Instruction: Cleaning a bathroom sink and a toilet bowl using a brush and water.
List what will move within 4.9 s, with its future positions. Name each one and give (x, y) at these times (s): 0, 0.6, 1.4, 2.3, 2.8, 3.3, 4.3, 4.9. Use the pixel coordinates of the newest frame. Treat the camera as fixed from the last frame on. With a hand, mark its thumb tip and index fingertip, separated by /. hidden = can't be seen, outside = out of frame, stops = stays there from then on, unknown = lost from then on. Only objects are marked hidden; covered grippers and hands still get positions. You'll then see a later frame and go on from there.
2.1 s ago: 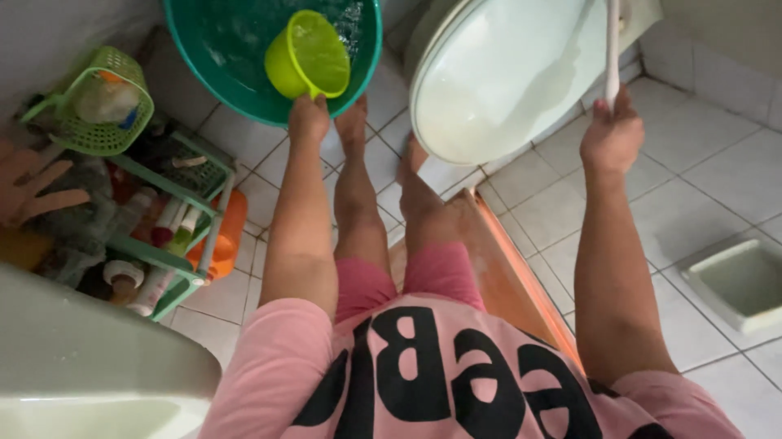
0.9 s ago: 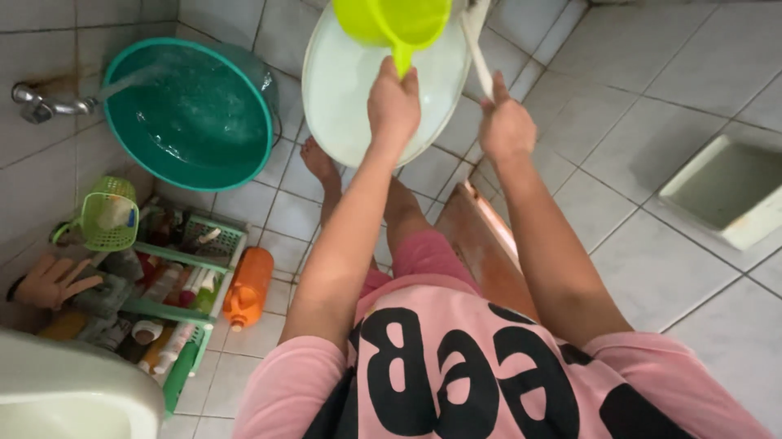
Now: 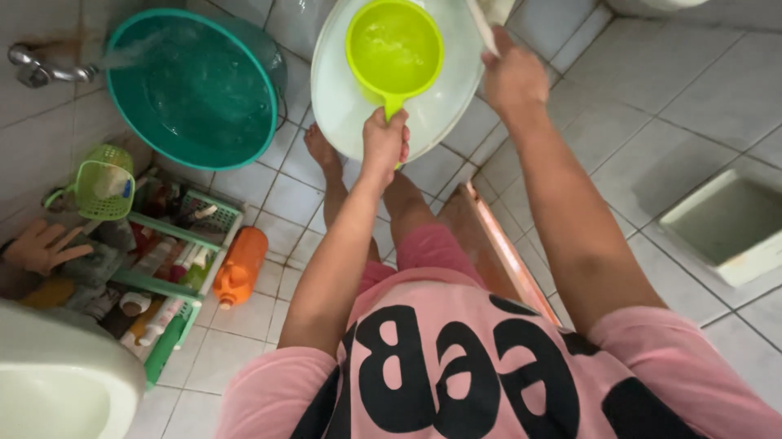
lime green water dipper: (393, 51) (394, 65) (391, 71) (369, 87) (359, 79) (361, 60) (373, 92) (366, 92)
white long-handled toilet brush: (481, 24) (485, 26) (469, 29) (460, 52) (483, 65) (435, 75) hidden (452, 32)
left hand: (403, 115)/(404, 121) (399, 128)/(403, 133) (390, 131)/(395, 141) (370, 145)/(372, 152) (358, 140)/(359, 147) (373, 124)/(363, 120) (364, 145)/(369, 158) (359, 142)/(365, 158)
right hand: (488, 58)/(497, 28) (493, 67)/(501, 34) (471, 54)/(479, 27) (460, 98)/(481, 93) (485, 115)/(505, 94) (444, 125)/(461, 100) (448, 41)/(453, 30) (454, 55)/(463, 34)

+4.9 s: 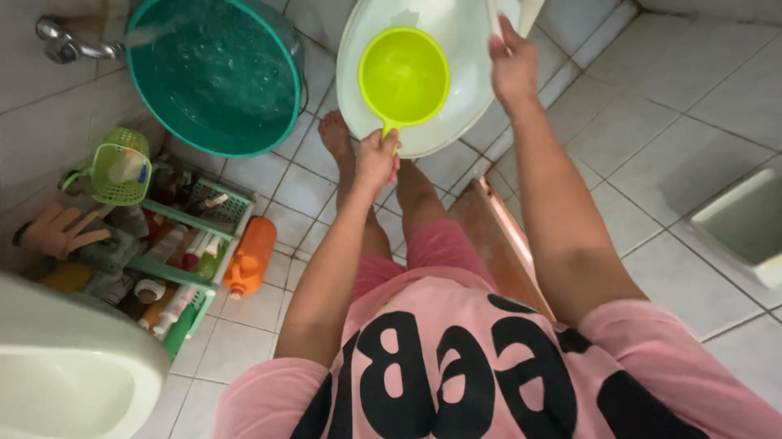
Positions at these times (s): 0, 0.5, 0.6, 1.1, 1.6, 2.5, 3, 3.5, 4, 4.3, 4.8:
lime green water dipper: (403, 78) (404, 81) (403, 84) (385, 94) (347, 95) (328, 91) (386, 143) (416, 152) (428, 165) (438, 166) (434, 102)
white long-handled toilet brush: (494, 17) (517, 31) (491, 25) (505, 123) (481, 93) (397, 140) (502, 137) (498, 166) (483, 190) (488, 192) (494, 163)
left hand: (394, 130)/(398, 146) (395, 135)/(398, 150) (394, 136)/(397, 151) (382, 146)/(380, 156) (340, 149)/(345, 162) (324, 150)/(331, 162) (371, 191)/(366, 201) (405, 201)/(401, 207) (415, 210)/(412, 216) (425, 210)/(418, 207) (423, 121)/(421, 109)
right hand: (495, 41)/(505, 19) (515, 64)/(526, 45) (492, 44)/(502, 23) (500, 176)/(510, 162) (471, 126)/(483, 108) (412, 200)/(418, 178) (493, 176)/(495, 174) (500, 192)/(493, 185) (483, 222)/(483, 209) (488, 236)/(491, 221) (490, 209)/(500, 189)

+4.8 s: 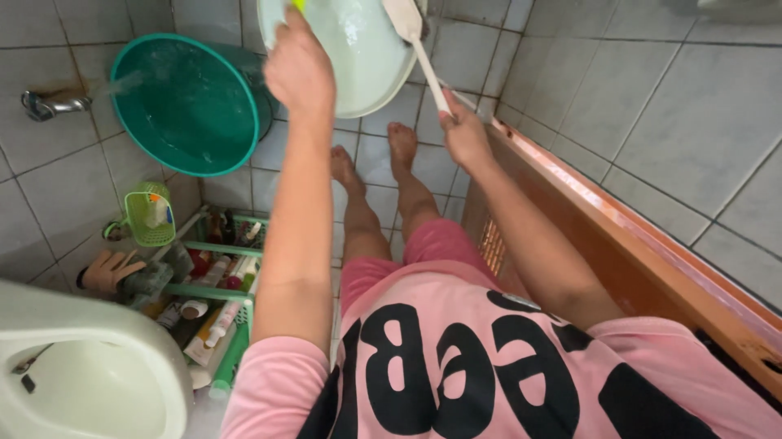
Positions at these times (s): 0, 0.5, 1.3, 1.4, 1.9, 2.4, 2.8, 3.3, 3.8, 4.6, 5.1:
lime green water dipper: (297, 5) (255, 34) (196, 128) (199, 128) (218, 91) (208, 102) (196, 130) (222, 152) (198, 153) (225, 119) (252, 107)
white long-handled toilet brush: (423, 59) (402, 59) (347, 144) (340, 145) (310, 55) (293, 110) (326, 137) (298, 122) (235, 102) (291, 66) (305, 78)
white oval toilet lid: (354, 43) (354, 43) (354, 43) (354, 43) (354, 43) (354, 43) (354, 43) (354, 43) (354, 43) (333, 41) (361, 59)
left hand: (297, 30)/(291, 19) (278, 65)/(268, 62) (223, 165)/(242, 161) (224, 165)/(242, 161) (262, 131)/(262, 130) (252, 133)/(254, 132) (238, 152)/(241, 149) (253, 171)/(258, 168) (237, 177)/(244, 170) (264, 150)/(262, 147) (291, 140)/(289, 137)
right hand: (442, 111)/(447, 87) (428, 109)/(432, 86) (377, 172)/(390, 165) (368, 170)/(369, 152) (326, 109)/(338, 99) (329, 161)/(333, 152) (341, 165)/(343, 165) (301, 137)/(308, 135) (242, 118)/(239, 95) (290, 85)/(297, 76) (314, 104)/(310, 69)

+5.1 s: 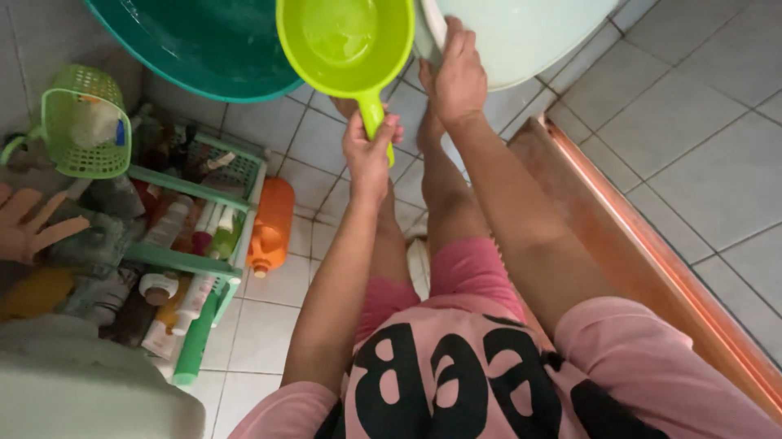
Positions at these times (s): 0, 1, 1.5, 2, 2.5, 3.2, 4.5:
lime green water dipper: (346, 39) (358, 36) (373, 33) outside outside outside hidden
white long-handled toilet brush: (433, 19) hidden hidden hidden outside outside (675, 19)
white oval toilet lid: (525, 30) hidden hidden hidden outside stops
left hand: (394, 115)/(384, 104) (423, 148)/(413, 132) (434, 145)/(423, 130) (573, 110)/(570, 87) (384, 45)/(395, 32) (300, 19)/(292, 29) outside

